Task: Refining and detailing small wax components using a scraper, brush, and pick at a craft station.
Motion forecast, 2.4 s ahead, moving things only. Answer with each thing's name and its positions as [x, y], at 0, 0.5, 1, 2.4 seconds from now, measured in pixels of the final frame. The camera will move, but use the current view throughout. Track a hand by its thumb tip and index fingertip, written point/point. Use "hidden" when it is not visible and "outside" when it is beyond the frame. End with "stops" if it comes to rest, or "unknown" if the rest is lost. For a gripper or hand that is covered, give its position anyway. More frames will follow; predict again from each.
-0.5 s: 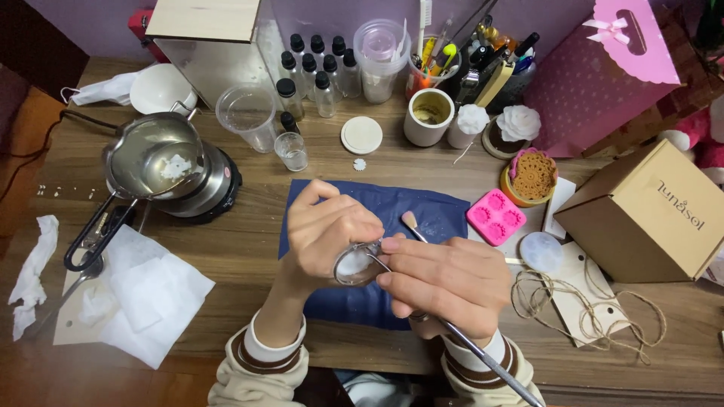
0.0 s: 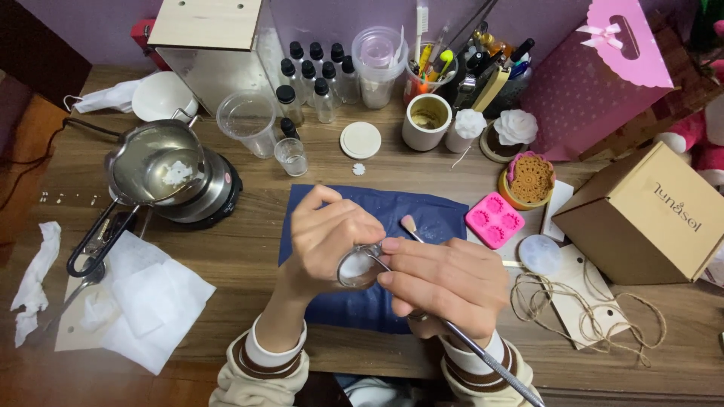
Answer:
right hand: [396, 301]/[382, 278] [385, 306]/[375, 287] [386, 300]/[375, 281] [404, 294]/[393, 268]

